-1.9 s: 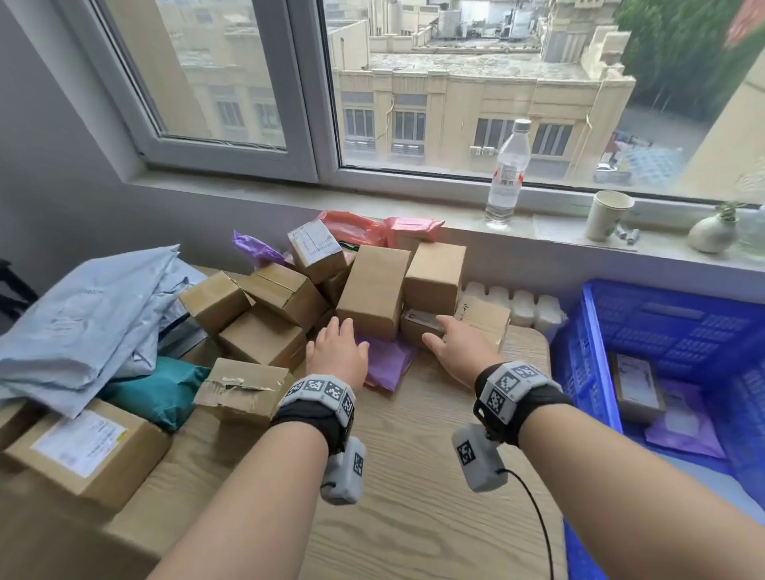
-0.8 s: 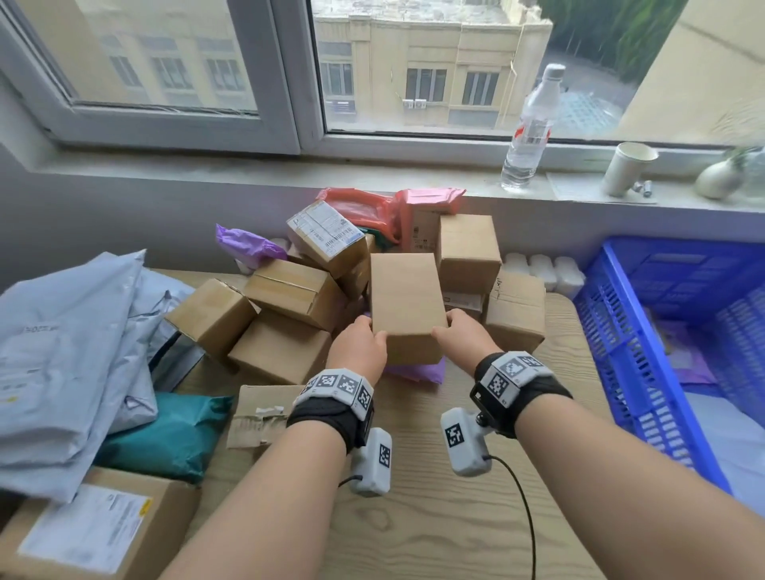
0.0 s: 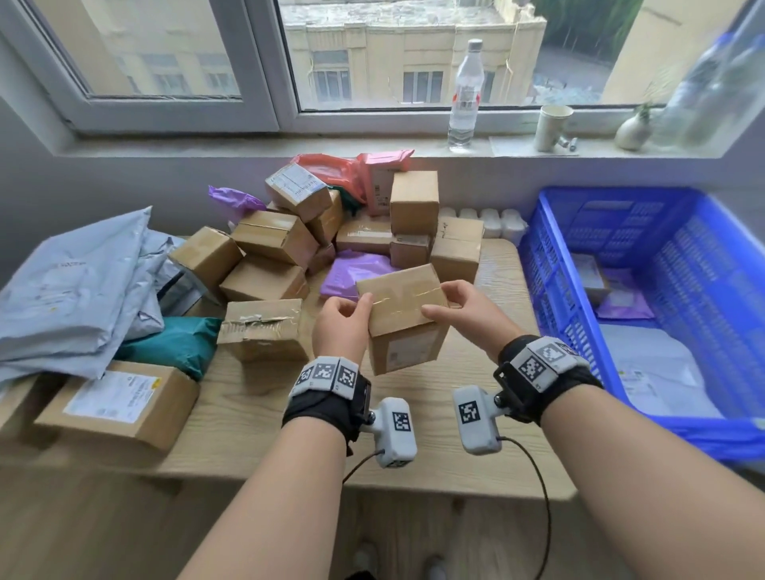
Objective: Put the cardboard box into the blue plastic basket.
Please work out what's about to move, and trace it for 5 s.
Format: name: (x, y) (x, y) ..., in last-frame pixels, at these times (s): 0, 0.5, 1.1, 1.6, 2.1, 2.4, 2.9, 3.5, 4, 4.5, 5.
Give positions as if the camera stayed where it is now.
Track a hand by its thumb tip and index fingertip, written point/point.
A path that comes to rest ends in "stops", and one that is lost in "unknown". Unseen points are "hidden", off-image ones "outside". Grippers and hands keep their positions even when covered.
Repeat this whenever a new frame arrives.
brown cardboard box with wrinkled white label: (405, 317) (398, 355) (402, 362) (407, 361) (404, 370) (405, 371) (423, 260) (445, 158) (462, 102) (453, 125) (457, 168)
left hand: (366, 293)/(362, 308) (375, 317)/(365, 314) (377, 352)/(380, 319) (388, 357)/(368, 345) (392, 370)/(365, 373) (384, 367)/(383, 376) (390, 255)/(386, 257) (377, 183)/(376, 148) (373, 160)/(366, 91) (374, 137)/(378, 103) (393, 152)/(399, 144)
right hand: (421, 310)/(436, 290) (407, 309)/(421, 311) (406, 391)/(425, 381) (435, 354)/(467, 337) (437, 361)/(460, 344) (423, 372)/(428, 384) (453, 264)/(446, 260) (504, 195)/(513, 142) (514, 178)/(546, 108) (521, 167)/(534, 124) (524, 184)/(526, 171)

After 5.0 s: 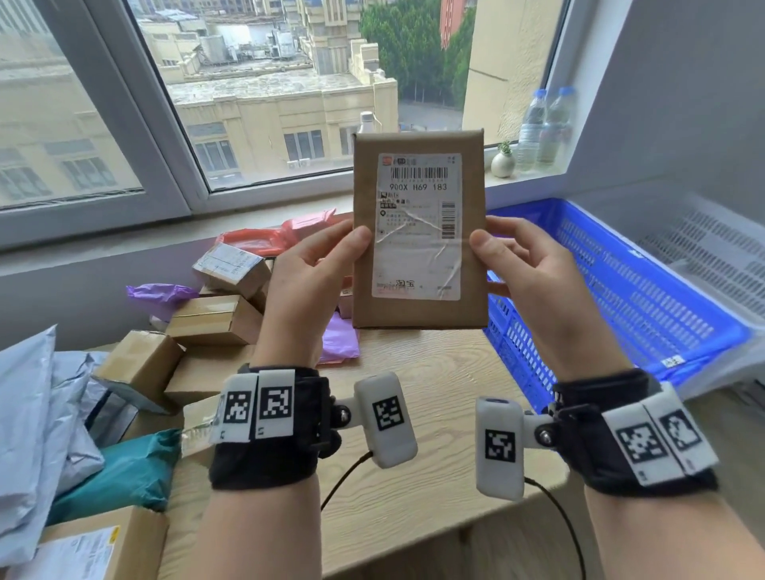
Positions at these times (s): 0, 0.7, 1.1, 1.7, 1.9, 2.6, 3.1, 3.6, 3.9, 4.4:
brown cardboard box with wrinkled white label: (420, 230) (643, 255) (731, 259) (641, 243) (613, 247) (548, 263) (533, 273) stops
left hand: (368, 228)/(363, 219) (609, 257)/(611, 243) (724, 254)/(683, 266) (623, 252)/(612, 246) (602, 255)/(598, 247) (546, 271)/(542, 274) (530, 284)/(522, 267) (525, 287)/(519, 271) (535, 285)/(524, 270) (548, 272)/(534, 254)
right hand: (478, 234)/(472, 222) (703, 261)/(692, 256) outside (667, 246)/(663, 243) (634, 250)/(631, 246) (559, 268)/(559, 263) (543, 279)/(549, 267) (545, 279)/(552, 268) (555, 273)/(554, 272) (579, 254)/(572, 247)

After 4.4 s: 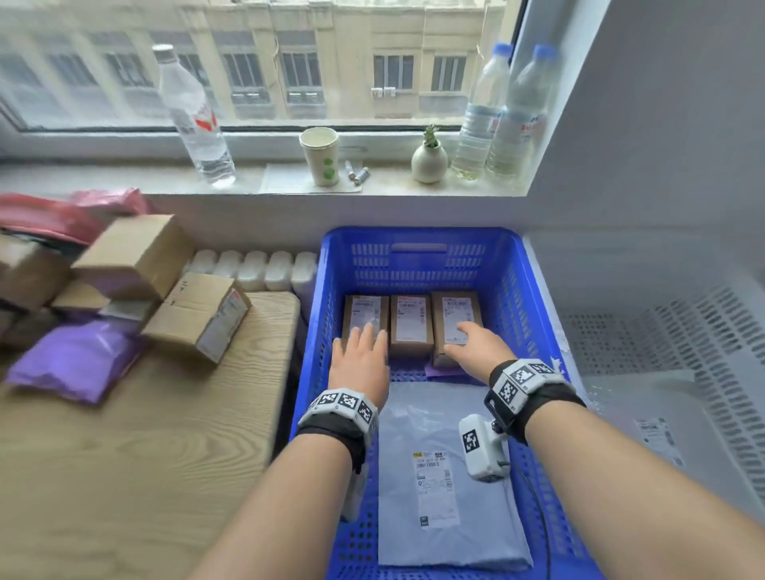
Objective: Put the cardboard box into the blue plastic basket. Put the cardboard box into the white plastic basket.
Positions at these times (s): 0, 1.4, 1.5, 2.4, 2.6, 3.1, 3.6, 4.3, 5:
brown cardboard box with 550 Y773 label: (135, 256) (135, 256) (135, 256) (136, 254) (123, 267) (65, 376) (83, 469) (120, 470) (133, 499)
left hand: (385, 361)/(382, 324) outside outside (77, 266)/(99, 270) (53, 275)/(73, 275) outside (17, 523)/(15, 492) (47, 530)/(50, 487) (55, 529)/(84, 526)
right hand: (447, 345)/(460, 323) (27, 400)/(81, 372) (42, 374)/(93, 351) (127, 260)/(139, 269) (116, 269)/(132, 274) (72, 398)/(74, 384) (81, 531)/(106, 493) (137, 504)/(170, 476) (117, 523)/(137, 515)

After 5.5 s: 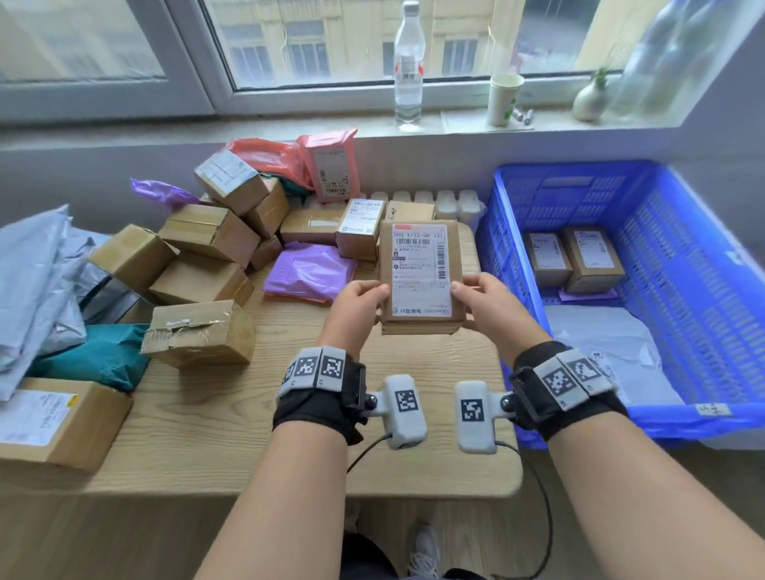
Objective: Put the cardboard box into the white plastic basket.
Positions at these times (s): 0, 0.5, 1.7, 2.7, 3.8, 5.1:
brown cardboard box with 550 Y773 label: (421, 275) (412, 117) outside outside outside outside
left hand: (388, 287)/(388, 287) (341, 138)/(357, 120) outside outside (764, 317)/outside outside
right hand: (450, 283)/(449, 284) (479, 137)/(472, 116) (461, 4)/outside (483, 6)/outside outside outside

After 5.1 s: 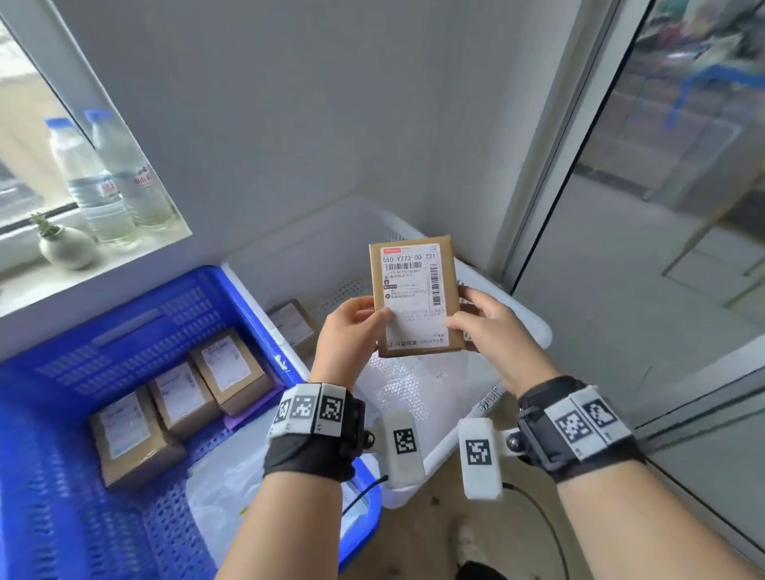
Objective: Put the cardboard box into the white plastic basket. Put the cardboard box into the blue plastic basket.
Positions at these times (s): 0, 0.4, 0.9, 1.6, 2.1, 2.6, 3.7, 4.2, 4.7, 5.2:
brown cardboard box with 550 Y773 label: (415, 295) (381, 267) (338, 276) (324, 305) (326, 303) (326, 303) (326, 303) (326, 303) hidden hidden
left hand: (386, 310)/(388, 303) (368, 281)/(362, 284) (330, 294)/(333, 291) (315, 331)/(305, 317) (312, 327)/(301, 311) (324, 306)/(307, 283) outside unknown
right hand: (445, 321)/(433, 294) (403, 273)/(398, 262) (353, 279)/(351, 274) (340, 308)/(336, 306) (341, 301)/(340, 289) (342, 284)/(338, 270) outside outside outside outside

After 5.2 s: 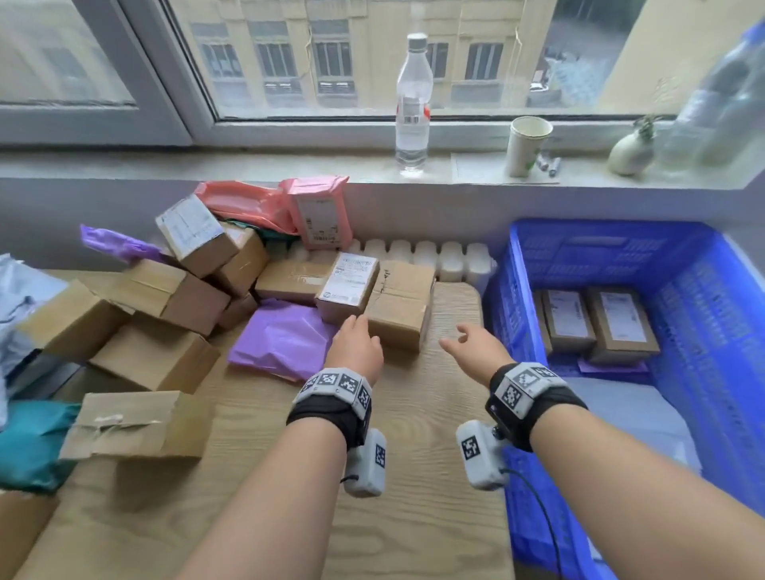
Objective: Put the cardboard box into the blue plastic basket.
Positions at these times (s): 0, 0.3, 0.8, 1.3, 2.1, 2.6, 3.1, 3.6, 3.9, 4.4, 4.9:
taped cardboard box with handwriting and 254 T615 label: (400, 304) (403, 304) (413, 361) (409, 416) (406, 436) (412, 268) (444, 101) outside outside outside (566, 35)
left hand: (372, 335)/(362, 317) (369, 327)/(364, 316) (383, 372)/(378, 373) (390, 479)/(389, 478) (378, 460)/(388, 452) (355, 332)/(361, 302) (255, 230)/(275, 80) unknown
right hand: (440, 339)/(458, 326) (418, 323)/(426, 332) (447, 373)/(450, 382) (429, 445)/(442, 453) (417, 461)/(409, 456) (417, 338)/(435, 280) (442, 271)/(534, 10) unknown

